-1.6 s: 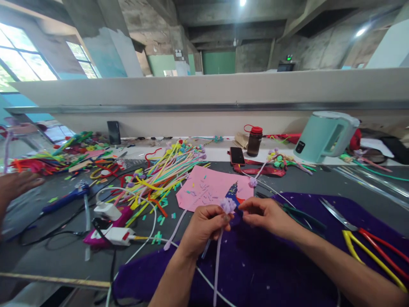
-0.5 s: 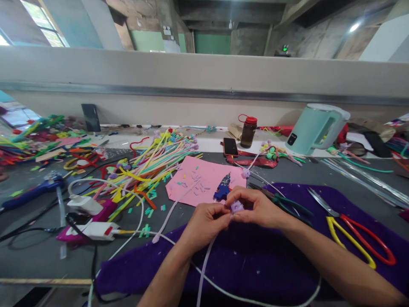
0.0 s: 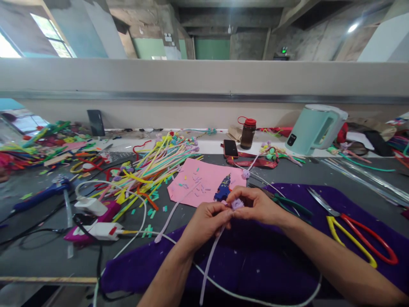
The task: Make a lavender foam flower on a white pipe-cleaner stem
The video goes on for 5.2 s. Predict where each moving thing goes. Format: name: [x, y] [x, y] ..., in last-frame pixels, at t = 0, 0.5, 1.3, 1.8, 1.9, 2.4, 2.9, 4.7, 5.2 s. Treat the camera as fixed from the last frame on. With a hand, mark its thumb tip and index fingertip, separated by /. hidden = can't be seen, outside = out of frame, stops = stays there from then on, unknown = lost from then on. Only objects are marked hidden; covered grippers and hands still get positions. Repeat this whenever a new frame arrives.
lavender flower on pipe-cleaner stem: [236, 205] [227, 201] [236, 208] [234, 205] [232, 203] [225, 198] [232, 204] [211, 190] [210, 188]
left hand: [233, 214]/[231, 224] [229, 210]/[224, 215] [235, 215]/[229, 221] [234, 212]/[228, 218] [233, 211]/[227, 216] [229, 208]/[223, 213] [235, 213]/[227, 217] [217, 196]/[216, 202] [211, 194]/[214, 196]
right hand: [234, 216]/[228, 204] [236, 214]/[227, 194] [236, 220]/[226, 206] [237, 222]/[225, 196] [237, 220]/[225, 195] [238, 212]/[228, 193] [236, 215]/[226, 197] unknown

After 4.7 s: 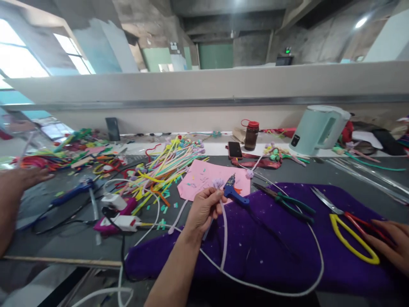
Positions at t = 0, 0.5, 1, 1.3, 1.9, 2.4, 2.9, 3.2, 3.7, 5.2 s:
lavender flower on pipe-cleaner stem: [218, 186] [217, 185] [210, 183] [215, 184] [216, 185] [216, 187] [215, 187] [218, 189] [223, 191] [215, 186]
left hand: [223, 191]/[222, 197] [217, 189]/[220, 192] [214, 189]/[214, 192] [218, 190]/[220, 193] [219, 193]/[223, 191] [220, 191]/[221, 195] [220, 192]/[217, 200] [221, 194]/[221, 199] [222, 198]/[225, 200] [219, 191]/[220, 192]

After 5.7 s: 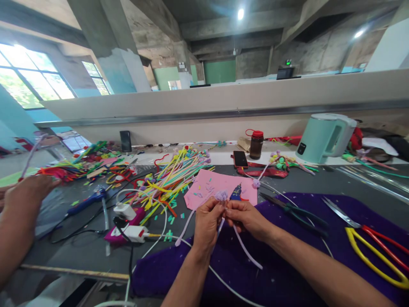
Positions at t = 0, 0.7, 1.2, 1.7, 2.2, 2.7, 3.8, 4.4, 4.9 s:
right hand: [226, 211]/[229, 219] [229, 207]/[230, 216] [228, 212]/[227, 221] [226, 215]/[226, 224] [225, 216]/[226, 224] [228, 207]/[229, 215] [226, 214]/[226, 221] [229, 212]/[226, 204] [230, 209]/[226, 208]

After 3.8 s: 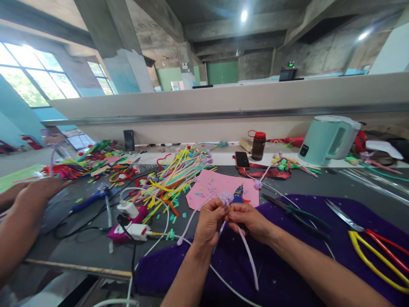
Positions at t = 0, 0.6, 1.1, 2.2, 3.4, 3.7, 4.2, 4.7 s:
left hand: [229, 207]/[225, 212] [229, 208]/[228, 213] [230, 208]/[229, 212] [227, 202]/[224, 209] [225, 201]/[226, 205] [225, 201]/[226, 205] [225, 202]/[226, 205] [228, 202]/[231, 201]
right hand: [229, 214]/[229, 221] [232, 212]/[229, 204] [232, 209]/[229, 208] [228, 212]/[231, 215] [228, 210]/[233, 217] [228, 211]/[233, 217] [228, 211]/[233, 216] [232, 208]/[233, 213]

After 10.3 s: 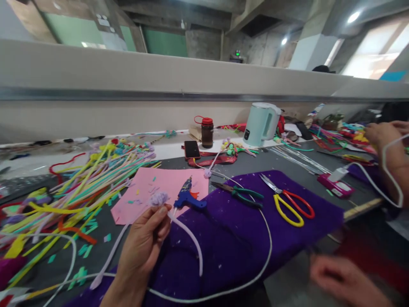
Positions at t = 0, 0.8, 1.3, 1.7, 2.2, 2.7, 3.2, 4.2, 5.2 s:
lavender flower on pipe-cleaner stem: [159, 200] [160, 207] [145, 211] [146, 211] [149, 209] [152, 211] [150, 212] [147, 212] [142, 209]
scissors with red and yellow handles: [282, 195] [307, 188] [204, 193] [192, 216] [193, 217] [189, 219] [189, 219] [190, 219] [189, 222]
left hand: [169, 209]/[171, 209] [164, 215]/[167, 216] [152, 217]/[158, 221] [157, 216]/[158, 220] [159, 215]/[163, 217] [164, 217]/[168, 217] [165, 218]/[169, 216] [162, 218]/[167, 216] [155, 216]/[159, 216]

